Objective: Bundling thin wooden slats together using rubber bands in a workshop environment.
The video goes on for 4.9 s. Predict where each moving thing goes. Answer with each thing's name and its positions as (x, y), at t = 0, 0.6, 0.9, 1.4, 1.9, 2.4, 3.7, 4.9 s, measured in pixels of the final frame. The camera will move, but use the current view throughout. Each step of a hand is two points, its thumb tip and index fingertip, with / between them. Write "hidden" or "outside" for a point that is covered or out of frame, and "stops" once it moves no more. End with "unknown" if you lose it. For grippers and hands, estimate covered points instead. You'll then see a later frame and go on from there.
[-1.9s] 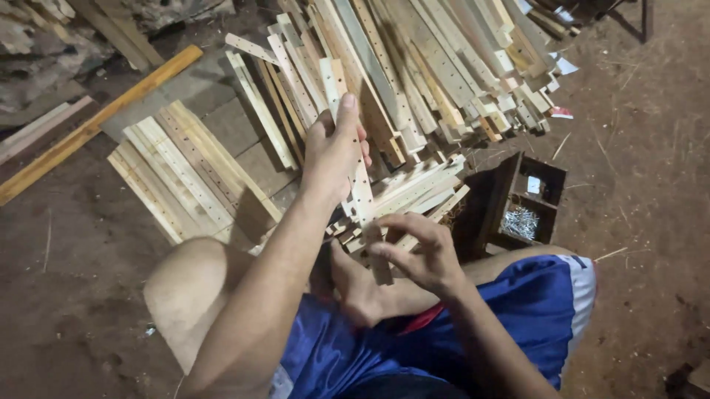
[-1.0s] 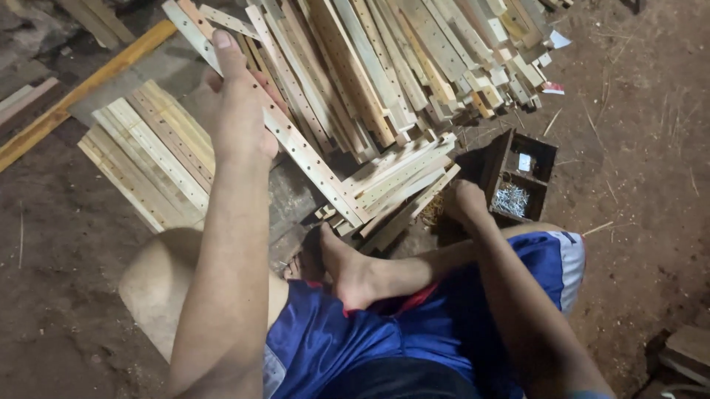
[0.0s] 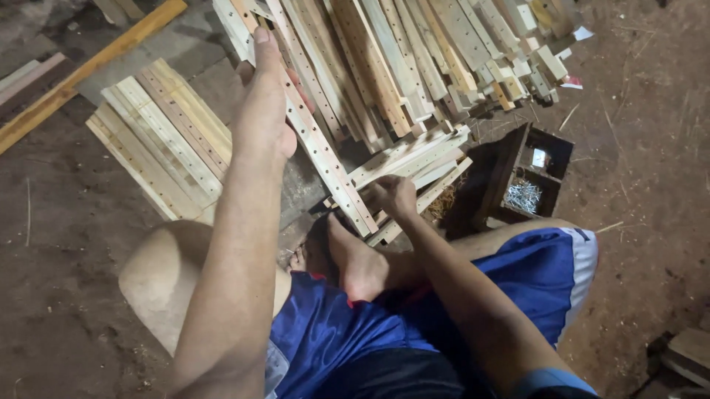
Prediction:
bundle of pale drilled wooden slats: (295, 111) (291, 105) (273, 100) (276, 106) (233, 119) (197, 97) (268, 108) (300, 99)
pale wooden slat: (252, 70) (252, 70) (252, 70) (252, 70) (252, 70) (258, 63) (279, 104) hidden
left hand: (258, 38)/(275, 60) (255, 47)/(263, 63) (238, 51)/(245, 55) (252, 55)/(249, 65) (220, 65)/(234, 94) (179, 41)/(199, 77) (271, 66)/(266, 83) (318, 60)/(302, 66)
right hand: (377, 188)/(378, 186) (376, 206)/(388, 197) (372, 202)/(375, 199) (403, 181)/(409, 160) (299, 146)/(295, 170) (294, 130)/(306, 131) (316, 204)/(328, 186) (350, 165)/(345, 143)

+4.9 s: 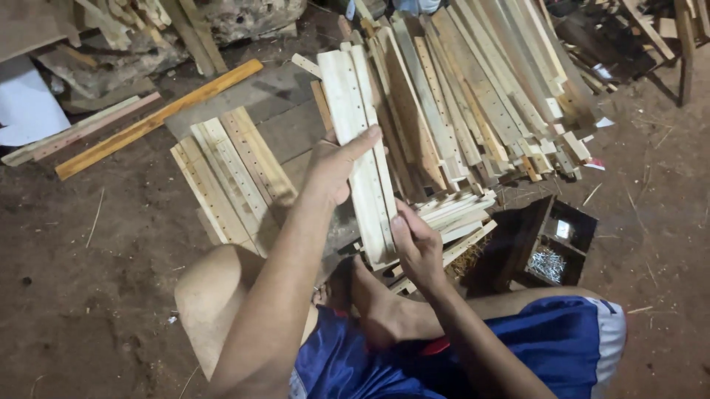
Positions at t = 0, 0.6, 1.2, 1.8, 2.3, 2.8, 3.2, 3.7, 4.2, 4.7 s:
bundle of pale drilled wooden slats: (358, 157) (400, 171) (417, 183) (456, 211) (449, 210) (454, 221) (451, 228) (463, 255) (444, 238) (459, 232)
yellow rubber band: hidden hidden hidden hidden hidden (511, 207) (489, 229) (504, 215) (521, 198) (503, 217)
left hand: (380, 129)/(362, 131) (425, 132)/(408, 133) (446, 155)/(428, 156) (489, 200)/(467, 195) (485, 200)/(463, 198) (495, 215)/(469, 206) (486, 224)/(474, 212) (491, 274)/(498, 254) (494, 249)/(470, 225) (482, 203)/(474, 218)
right hand: (395, 219)/(392, 198) (450, 230)/(421, 226) (405, 257)/(406, 245) (480, 251)/(486, 251) (481, 247)/(491, 250) (516, 209)/(507, 221) (493, 214)/(493, 234) (526, 197)/(515, 199) (543, 216)/(529, 224) (553, 200)/(545, 221)

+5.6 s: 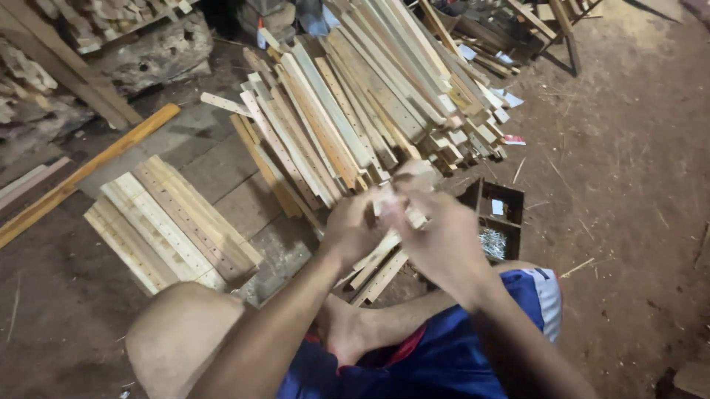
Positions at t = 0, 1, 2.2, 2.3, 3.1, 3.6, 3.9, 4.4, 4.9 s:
bundle of pale drilled wooden slats: (377, 222) (335, 205) (368, 222) (369, 227) (360, 226) (372, 243) (372, 242) (385, 265) (373, 250)
yellow rubber band: hidden (382, 254) (344, 291) (344, 298) (334, 296) (341, 314) (345, 312) (334, 332) (341, 324)
left hand: (392, 210)/(384, 211) (292, 141)/(278, 146) (392, 193)/(383, 204) (392, 191)/(383, 204) (392, 195)/(380, 197) (405, 207)/(396, 193) (402, 211)/(402, 209) (418, 256)/(424, 229) (408, 215)/(410, 210)
right hand: (396, 210)/(392, 181) (376, 284)/(376, 264) (416, 247)/(423, 244) (419, 247)/(426, 245) (418, 244)/(425, 245) (409, 199)/(408, 203) (425, 199)/(420, 212) (427, 179)/(415, 194) (407, 194)/(396, 197)

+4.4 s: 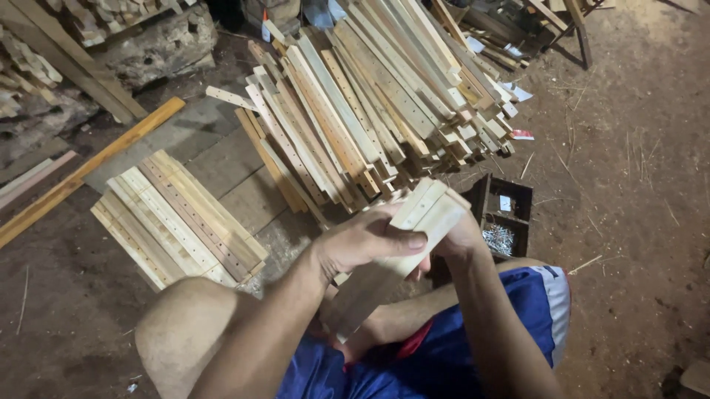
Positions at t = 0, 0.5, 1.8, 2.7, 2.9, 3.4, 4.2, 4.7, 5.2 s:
bundle of pale drilled wooden slats: (390, 257) (379, 242) (378, 236) (364, 217) (369, 225) (380, 233) (360, 235) (317, 190) (321, 197)
yellow rubber band: (338, 321) (345, 315) hidden hidden hidden hidden hidden (390, 242) (387, 258)
yellow rubber band: hidden hidden (422, 215) (428, 191) (429, 187) (402, 184) (353, 179) (263, 140) (285, 148)
left hand: (425, 248)/(431, 221) (415, 207)/(417, 202) (406, 212)/(411, 205) (392, 190)/(386, 170) (408, 201)/(405, 195) (409, 216)/(394, 222) (347, 142)/(358, 151) (245, 115)/(231, 106) (268, 121)/(252, 107)
right hand: (435, 171)/(423, 186) (414, 186)/(403, 189) (445, 184)/(425, 195) (446, 212)/(441, 229) (451, 178)/(452, 187) (375, 210)/(398, 218) (347, 287)/(350, 276) (463, 223)/(407, 207) (441, 231)/(398, 221)

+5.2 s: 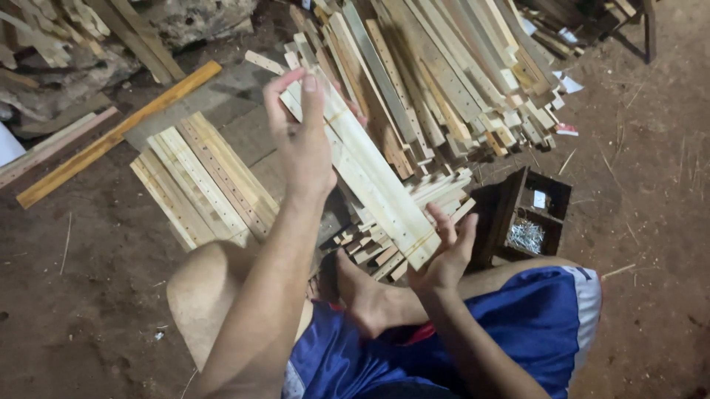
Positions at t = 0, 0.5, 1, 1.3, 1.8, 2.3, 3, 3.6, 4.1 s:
bundle of pale drilled wooden slats: (362, 172) (370, 153) (301, 147) (271, 146) (261, 142) (268, 162) stops
yellow rubber band: (420, 242) (390, 237) hidden hidden hidden hidden hidden hidden hidden
yellow rubber band: (332, 116) (348, 84) (274, 105) (250, 122) (237, 116) (238, 124) stops
left hand: (317, 87)/(301, 71) (363, 108)/(365, 119) (287, 134)/(279, 128) (246, 149)/(242, 144) (246, 145)/(244, 140) (291, 120)/(291, 115) (372, 128)/(372, 123) (384, 128)/(385, 123) (386, 127)/(387, 123)
right hand: (477, 221)/(431, 206) (407, 218)/(399, 238) (310, 211)/(327, 178) (292, 195)/(307, 170) (285, 189)/(296, 162) (323, 180)/(328, 176) (424, 136)/(431, 129) (481, 117)/(496, 105) (483, 122)/(498, 114)

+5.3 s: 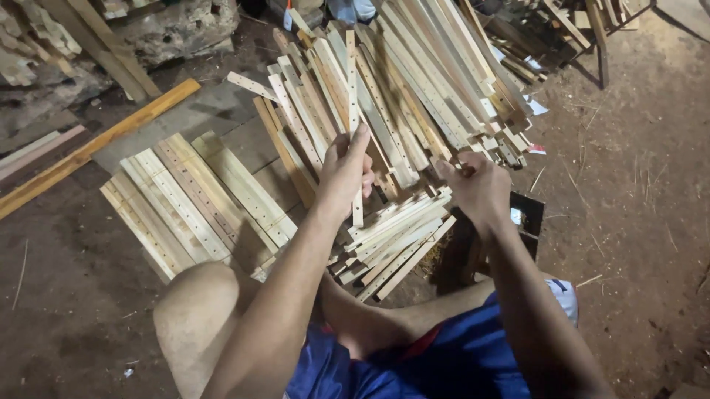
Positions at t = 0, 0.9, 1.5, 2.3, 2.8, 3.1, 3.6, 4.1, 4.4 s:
bunch of tan drilled wooden slats: (354, 130) (348, 135) (355, 140) (385, 158) (340, 176) (276, 149) (229, 161) (258, 165) (277, 163)
whitish drilled wooden slat: hidden hidden hidden hidden hidden hidden hidden (313, 140) (290, 147)
left hand: (364, 126)/(367, 143) (355, 129)/(360, 145) (361, 134)/(362, 148) (400, 176)/(387, 178) (339, 141)/(344, 157) (269, 119)/(277, 135) (234, 131)/(228, 142) (264, 134)/(263, 146) (272, 131)/(256, 152)
right hand: (443, 167)/(456, 160) (434, 157)/(433, 143) (430, 136)/(441, 144) (380, 234)/(387, 215) (369, 241)/(369, 232) (383, 204)/(384, 205) (341, 211)/(346, 218) (341, 201)/(329, 205) (321, 209)/(315, 200)

